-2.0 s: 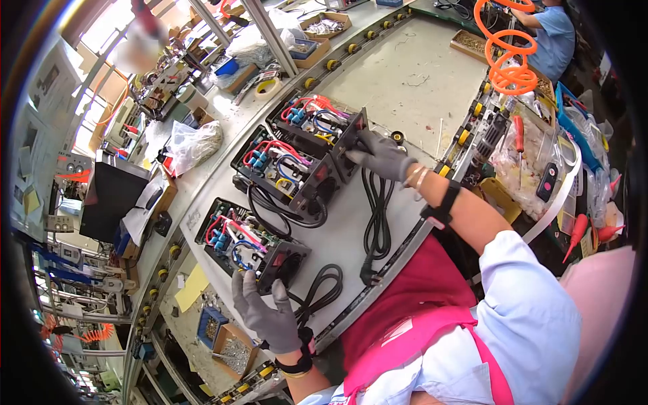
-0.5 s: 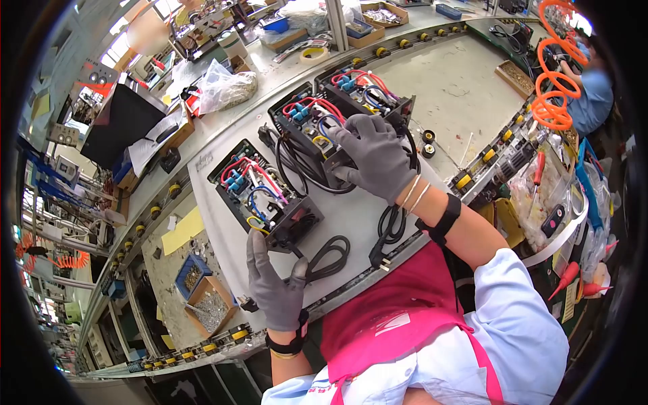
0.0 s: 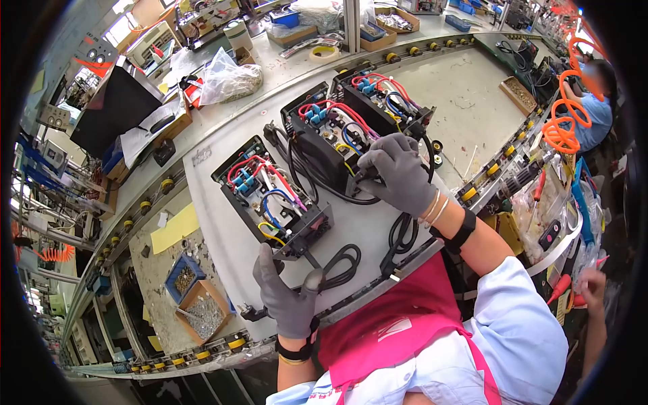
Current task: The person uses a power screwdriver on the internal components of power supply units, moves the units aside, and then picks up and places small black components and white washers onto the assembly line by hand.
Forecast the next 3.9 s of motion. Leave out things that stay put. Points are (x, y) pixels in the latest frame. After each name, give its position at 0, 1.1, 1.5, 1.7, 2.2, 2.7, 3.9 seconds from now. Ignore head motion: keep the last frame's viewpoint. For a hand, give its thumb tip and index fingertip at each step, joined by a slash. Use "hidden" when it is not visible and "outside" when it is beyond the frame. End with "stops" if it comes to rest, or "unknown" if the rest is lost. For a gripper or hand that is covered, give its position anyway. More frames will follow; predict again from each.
left hand: (325, 271)/(261, 246) (315, 265)/(259, 244) (309, 268)/(260, 245) (310, 268)/(259, 245) (309, 271)/(259, 245) (309, 274)/(261, 246) (304, 282)/(275, 261)
right hand: (367, 183)/(365, 165) (371, 224)/(373, 199) (371, 226)/(373, 202) (371, 227)/(372, 203) (372, 228)/(372, 205) (336, 236)/(330, 207) (321, 224)/(323, 207)

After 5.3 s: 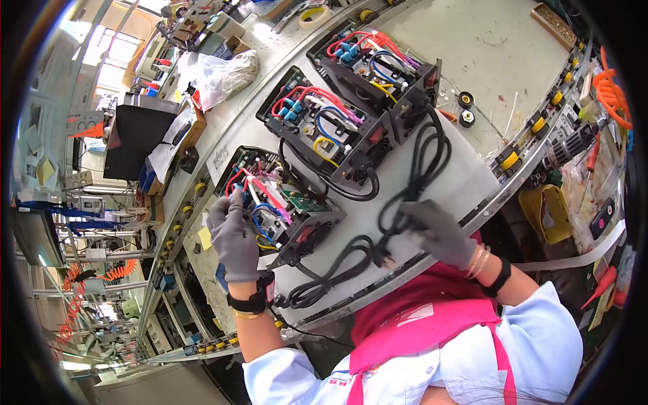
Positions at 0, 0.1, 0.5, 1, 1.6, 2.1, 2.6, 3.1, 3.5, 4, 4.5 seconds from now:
white pallet board: (349, 197) (349, 197) (349, 197) (342, 192) (322, 194) (273, 235) (224, 288) (205, 298) (197, 304) (202, 311) (202, 317)
open black power supply unit: (275, 208) (276, 207) (275, 209) (276, 207) (265, 209) (220, 256) (183, 310) (172, 316) (170, 316) (170, 327) (172, 335)
open black power supply unit: (324, 129) (324, 129) (324, 129) (322, 127) (305, 141) (244, 209) (185, 287) (177, 295) (176, 299) (174, 307) (176, 311)
open black power supply unit: (377, 73) (377, 73) (377, 73) (378, 73) (368, 78) (302, 137) (211, 249) (193, 267) (188, 274) (187, 279) (189, 280)
left hand: (238, 217)/(237, 188) (239, 217)/(238, 190) (282, 301)/(263, 289) (294, 273)/(274, 254) (284, 318)/(264, 315) (276, 329)/(264, 322) (298, 321)/(274, 318) (268, 311)/(251, 305) (254, 320)/(241, 311) stops
right hand: (412, 237)/(404, 205) (395, 240)/(384, 203) (468, 175)/(470, 151) (459, 181)/(461, 156) (460, 178)/(464, 164) (414, 234)/(424, 226) (336, 313)/(329, 308) (342, 311)/(335, 307) (339, 311)/(333, 308) (339, 313)/(332, 311) (349, 307)/(342, 305)

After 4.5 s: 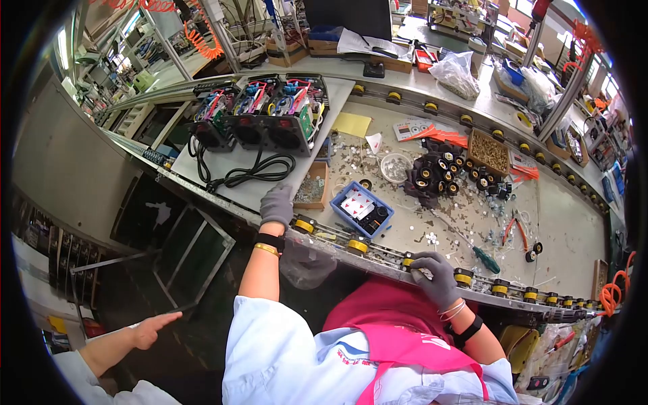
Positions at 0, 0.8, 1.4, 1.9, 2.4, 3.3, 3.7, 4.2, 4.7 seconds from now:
left hand: (288, 200)/(288, 188) (405, 269)/(415, 254) (393, 249)/(396, 233) stops

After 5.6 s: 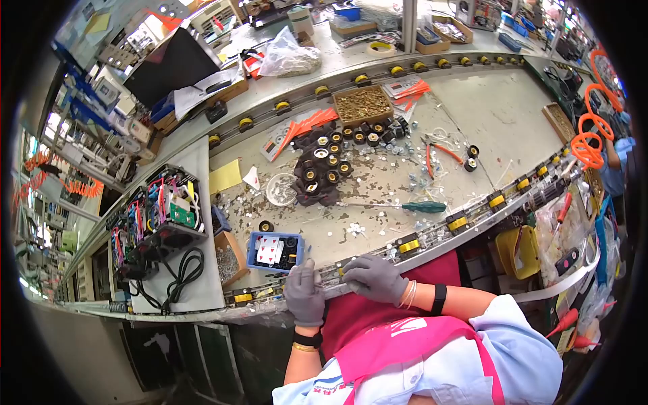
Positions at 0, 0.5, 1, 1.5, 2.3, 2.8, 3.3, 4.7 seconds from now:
open black power supply unit: (175, 210) (175, 210) (171, 208) (174, 206) (172, 207) (186, 202) stops
left hand: (317, 275)/(311, 260) (316, 276)/(308, 261) (233, 241)/(213, 226) (219, 235)/(213, 227) (216, 235)/(210, 226) (264, 250)/(254, 242) (265, 246)/(257, 242) (261, 250)/(257, 244)
right hand: (351, 286)/(349, 280) (349, 285)/(345, 281) (350, 285)/(347, 281) (351, 284)/(348, 280) (350, 285)/(346, 281) (350, 285)/(347, 281) (352, 285)/(349, 281) (370, 276)/(363, 271)

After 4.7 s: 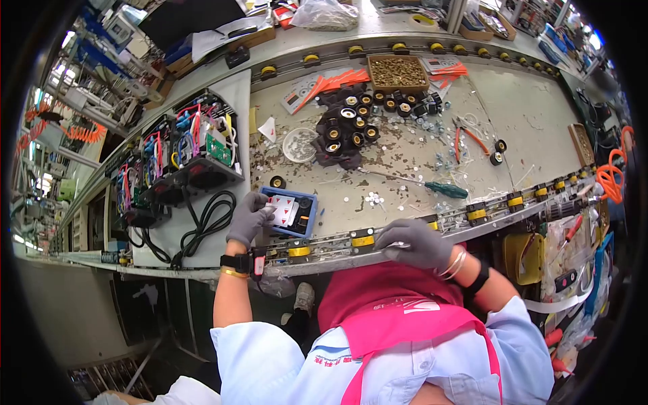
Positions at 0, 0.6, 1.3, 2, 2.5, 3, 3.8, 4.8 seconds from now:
small black knob with brass insert: hidden hidden (371, 96) (373, 126) (376, 138) (384, 138) (376, 135) (382, 130)
left hand: (271, 208)/(268, 200) (249, 208)/(250, 201) (274, 217)/(274, 203) (297, 234)/(289, 225) stops
right hand: (390, 253)/(383, 246) (522, 181)/(511, 161) (379, 118)/(370, 103) (377, 138)/(375, 121) (374, 151)/(378, 132) (374, 148)/(380, 139) (373, 146)/(376, 126) (380, 132)/(384, 122)

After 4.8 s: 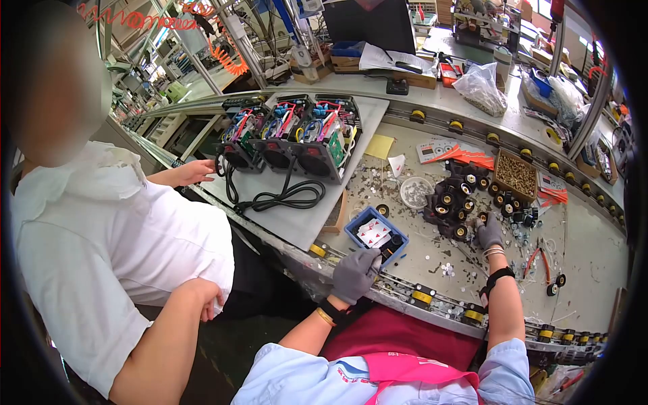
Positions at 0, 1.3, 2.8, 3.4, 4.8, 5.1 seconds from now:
left hand: (381, 260)/(377, 251) (384, 330)/(378, 319) (412, 285)/(412, 274) (413, 285)/(411, 276) (408, 272)/(405, 266) (383, 240)/(378, 225)
right hand: (479, 219)/(486, 212) (474, 222)/(489, 207) (471, 230)/(485, 213) (426, 296)/(431, 273) (423, 303)/(428, 289) (422, 303)/(427, 289)

